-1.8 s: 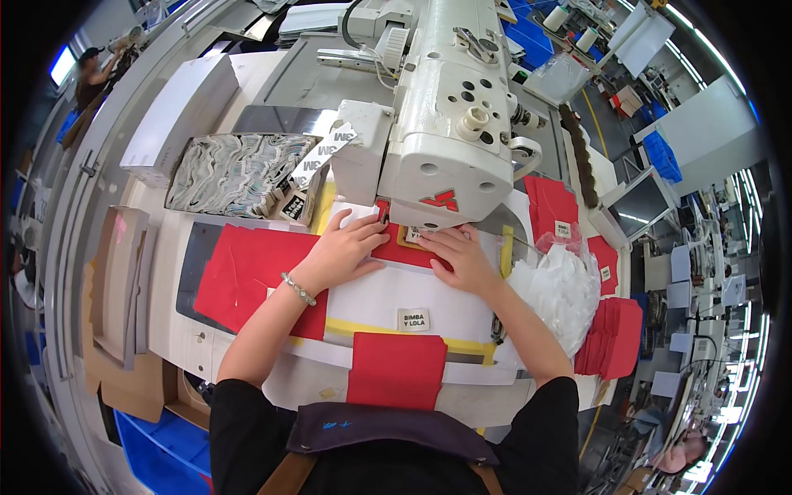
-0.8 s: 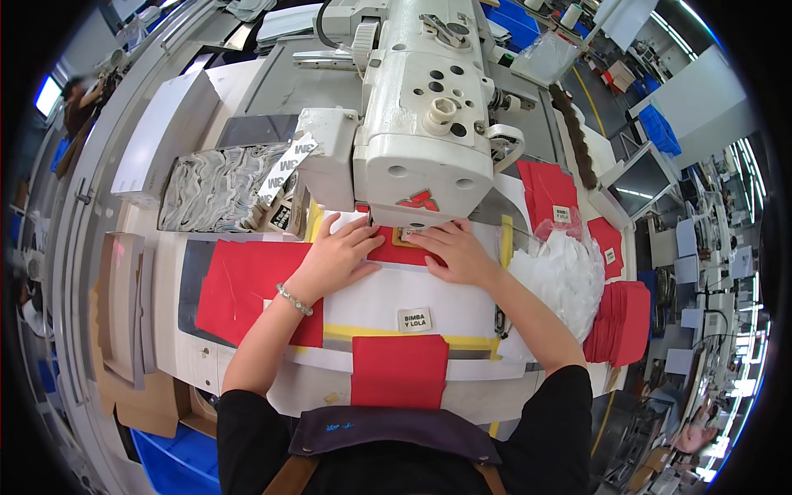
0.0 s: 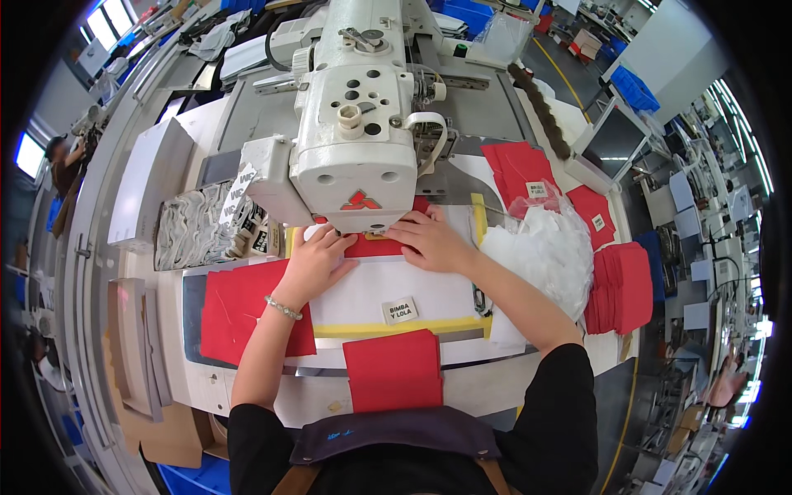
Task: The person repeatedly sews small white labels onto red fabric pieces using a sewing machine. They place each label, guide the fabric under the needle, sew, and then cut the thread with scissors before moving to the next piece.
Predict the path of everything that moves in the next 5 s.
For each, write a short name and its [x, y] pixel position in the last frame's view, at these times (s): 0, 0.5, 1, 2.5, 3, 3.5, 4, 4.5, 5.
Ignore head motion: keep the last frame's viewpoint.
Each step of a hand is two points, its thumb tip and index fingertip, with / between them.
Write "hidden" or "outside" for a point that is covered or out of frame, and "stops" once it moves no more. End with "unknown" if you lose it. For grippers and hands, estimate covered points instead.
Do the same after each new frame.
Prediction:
left hand: [353, 263]/[351, 241] [354, 261]/[353, 236] [348, 266]/[345, 242] [359, 255]/[366, 246] [357, 254]/[374, 242] [351, 253]/[369, 243] [346, 244]/[353, 238] [333, 254]/[333, 234] [355, 266]/[357, 253]
right hand: [405, 250]/[385, 231] [406, 249]/[390, 229] [404, 256]/[390, 243] [399, 255]/[381, 241] [395, 258]/[385, 246] [394, 259]/[386, 252] [396, 248]/[392, 245] [405, 253]/[404, 247] [428, 259]/[430, 260]

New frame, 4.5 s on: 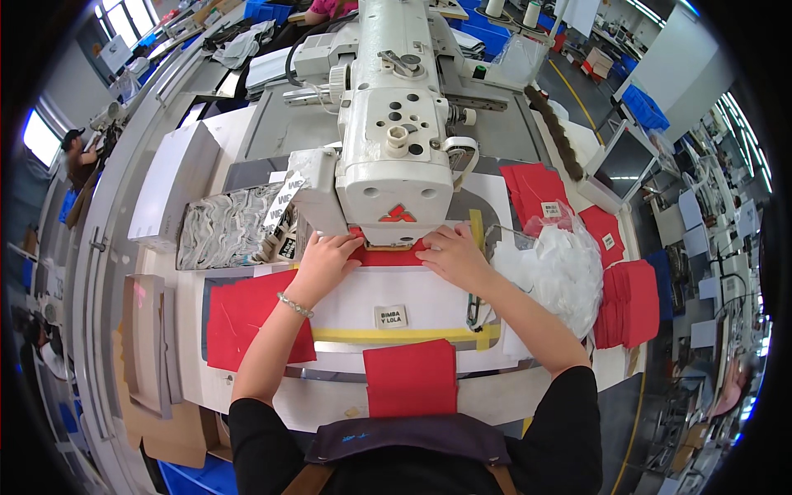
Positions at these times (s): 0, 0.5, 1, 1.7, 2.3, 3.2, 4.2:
red fabric piece with white label: [391, 252] [408, 255] [407, 250] [404, 279] [391, 289] [353, 304] [335, 288]
thread snips with black blades: [474, 309] [474, 309] [474, 309] [482, 304] [487, 301] [421, 276] [430, 300]
left hand: [357, 264]/[358, 244] [378, 277]/[380, 264] [390, 276]/[388, 270] [377, 322]/[385, 314] [355, 324]/[362, 317] [361, 355]/[369, 350] [309, 295]/[313, 293]
right hand: [427, 266]/[426, 261] [448, 273]/[450, 273] [447, 267]/[446, 263] [448, 314]/[446, 312] [486, 312]/[501, 305] [424, 284]/[420, 255] [426, 304]/[428, 282]

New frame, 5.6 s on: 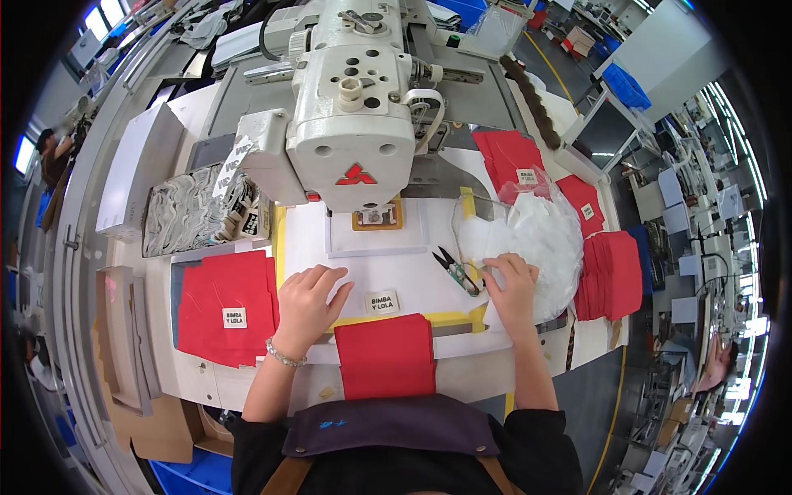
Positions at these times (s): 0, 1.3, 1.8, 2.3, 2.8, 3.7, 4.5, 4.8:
thread snips with black blades: [457, 271] [457, 271] hidden hidden hidden [447, 258] [460, 271] [460, 271]
small translucent white backing sheet: [493, 270] [443, 311] [400, 266] [395, 274] [395, 280] [382, 249] [380, 247] hidden
left hand: [347, 283]/[340, 275] [412, 322]/[422, 311] [384, 273]/[386, 263] [373, 275]/[379, 273] [375, 273]/[379, 271] [369, 259]/[369, 252] [375, 277]/[375, 248] [400, 265]/[388, 225]
right hand: [486, 278]/[487, 265] [457, 308]/[460, 307] [412, 276]/[416, 269] [411, 271]/[414, 273] [410, 277]/[420, 278] [428, 266]/[430, 246] [390, 268]/[391, 235] [394, 268]/[392, 235]

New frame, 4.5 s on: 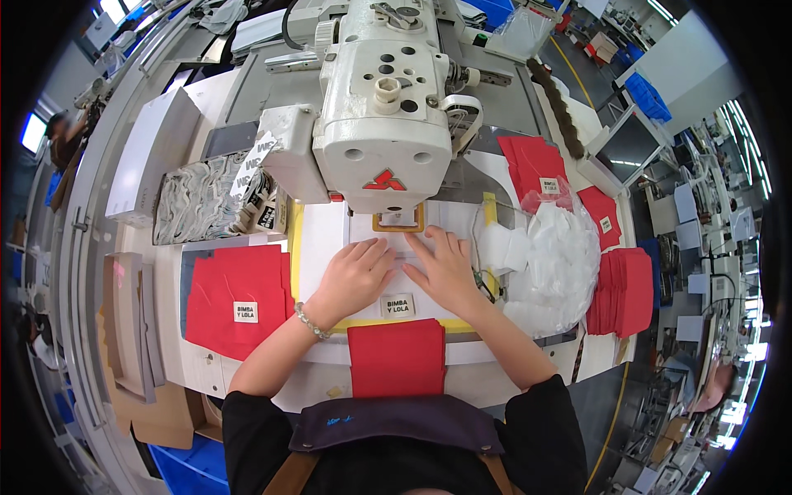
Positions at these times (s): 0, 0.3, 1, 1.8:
left hand: [391, 277]/[393, 248] [417, 268]/[408, 226] [420, 271]/[410, 227] [405, 349]/[408, 343]
right hand: [406, 269]/[410, 235] [410, 269]/[410, 236] [412, 272]/[413, 240] [455, 357]/[455, 350]

